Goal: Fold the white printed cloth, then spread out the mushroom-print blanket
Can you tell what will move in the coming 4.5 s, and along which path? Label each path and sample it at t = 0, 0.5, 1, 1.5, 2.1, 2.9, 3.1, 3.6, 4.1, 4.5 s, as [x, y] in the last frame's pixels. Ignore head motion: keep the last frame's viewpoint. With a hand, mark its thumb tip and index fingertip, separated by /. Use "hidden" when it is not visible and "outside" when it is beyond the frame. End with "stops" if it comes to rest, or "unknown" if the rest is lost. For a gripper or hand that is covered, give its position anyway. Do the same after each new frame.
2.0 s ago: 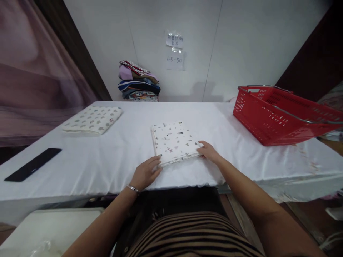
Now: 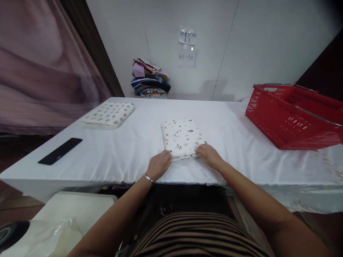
white cloth with small scattered prints: [182, 138] [182, 139] [182, 138] [183, 139] [180, 139] [178, 138] [178, 138] [182, 140] [183, 139] [201, 136]
left hand: [171, 158]/[171, 159] [173, 162]/[172, 159] [173, 160]/[172, 160] [172, 162]/[173, 162] [169, 164]/[173, 161] [171, 157]/[173, 160] [170, 156]/[173, 160] [167, 156]/[170, 153] [167, 153]/[166, 146] [180, 139]/[178, 135]
right hand: [198, 153]/[195, 153] [198, 156]/[194, 154] [199, 153]/[195, 153] [199, 155]/[195, 153] [182, 149]/[181, 141] [160, 136]/[161, 128] [157, 134]/[159, 127] [189, 124]/[191, 120] [191, 127]/[195, 127] [214, 128]/[215, 131]

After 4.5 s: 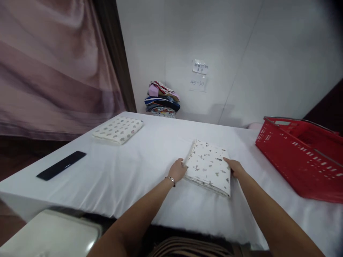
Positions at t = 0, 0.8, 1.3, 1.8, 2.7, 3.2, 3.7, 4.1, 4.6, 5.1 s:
white cloth with small scattered prints: [208, 166] [197, 168] stops
left hand: [185, 167]/[183, 161] [176, 157]/[174, 153] [175, 158]/[172, 155] [169, 170]/[171, 171] [178, 177]/[177, 181] [180, 177]/[180, 181] [179, 178]/[178, 181] [177, 177]/[175, 182] stops
right hand: [222, 158]/[224, 160] [204, 206]/[201, 196] [193, 205]/[188, 190] [185, 183]/[185, 182] [185, 178]/[185, 181] [185, 179]/[183, 181] [183, 182]/[182, 180] [185, 178]/[185, 179] stops

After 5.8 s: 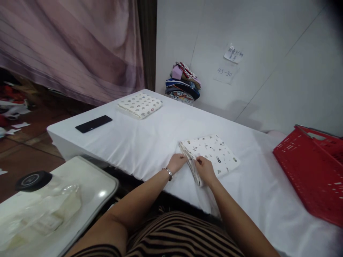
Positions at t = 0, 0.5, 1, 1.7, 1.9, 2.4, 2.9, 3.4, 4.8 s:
white cloth with small scattered prints: [208, 156] [209, 157] [209, 156] [209, 154] [212, 153] [204, 158] [203, 158] [201, 158] [206, 154]
left hand: [188, 159]/[187, 163] [189, 159]/[188, 163] [188, 156]/[188, 159] [184, 142]/[183, 136] [194, 147]/[195, 141] [192, 147]/[192, 142] [199, 145]/[195, 137] [199, 147]/[194, 138] [205, 162]/[202, 150]
right hand: [196, 161]/[195, 163] [196, 160]/[194, 162] [193, 161]/[193, 163] [189, 162]/[188, 163] [189, 163]/[188, 163] [204, 140]/[207, 134] [201, 139]/[204, 134] [204, 137]/[207, 132] [221, 155]/[223, 149]

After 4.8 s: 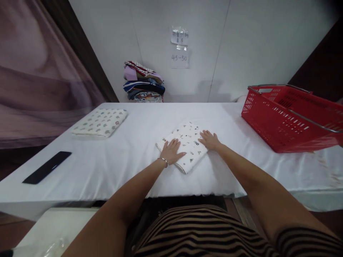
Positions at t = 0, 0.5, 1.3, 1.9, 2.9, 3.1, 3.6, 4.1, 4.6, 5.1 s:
white cloth with small scattered prints: [186, 144] [187, 143] [185, 147] [186, 149] [185, 147] [183, 144] [185, 113] [182, 147] stops
left hand: [185, 152]/[180, 142] [183, 151]/[181, 142] [163, 139]/[158, 136] [167, 139]/[163, 141] [165, 140]/[167, 140] [164, 136]/[164, 135] [159, 125]/[159, 120] [170, 167]/[171, 159] [164, 160]/[165, 160] [164, 168]/[167, 167]
right hand: [199, 139]/[199, 133] [182, 165]/[184, 151] [206, 139]/[207, 133] [193, 128]/[196, 125] [191, 121]/[186, 112] [197, 118]/[191, 111] [210, 114]/[208, 111] [213, 160]/[207, 155] [206, 155]/[203, 155] [210, 158]/[204, 157]

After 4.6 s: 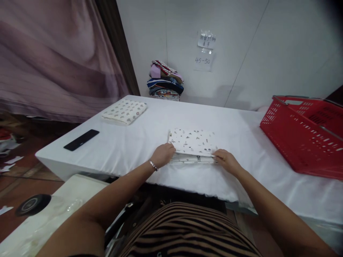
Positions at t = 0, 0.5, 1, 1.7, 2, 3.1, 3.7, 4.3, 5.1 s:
white cloth with small scattered prints: [192, 144] [193, 145] [192, 145] [191, 148] [191, 148] [193, 147] [199, 149] [197, 146] [198, 145]
left hand: [174, 153]/[175, 154] [173, 160]/[175, 160] [182, 153]/[184, 150] [185, 138]/[180, 130] [182, 139]/[178, 132] [172, 148]/[166, 141] [182, 153]/[175, 144] [187, 163]/[187, 163] [185, 167]/[187, 165]
right hand: [215, 157]/[211, 157] [218, 161]/[212, 158] [214, 153]/[210, 150] [199, 140]/[201, 133] [200, 141]/[202, 135] [214, 147]/[220, 142] [219, 146]/[225, 141] [225, 155]/[221, 151] [230, 153]/[232, 155]

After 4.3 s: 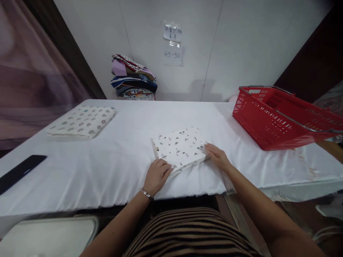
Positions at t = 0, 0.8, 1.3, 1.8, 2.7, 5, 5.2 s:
left hand: [172, 169]/[172, 169] [170, 175]/[172, 171] [170, 176]/[173, 173] [168, 180]/[173, 175] [167, 183]/[172, 176] [152, 151]/[149, 148] [155, 144]/[148, 143]
right hand: [208, 151]/[204, 148] [212, 148]/[214, 150] [207, 148]/[206, 142] [187, 156]/[185, 146] [153, 150]/[154, 141] [201, 137]/[203, 137] [200, 138]/[203, 139]

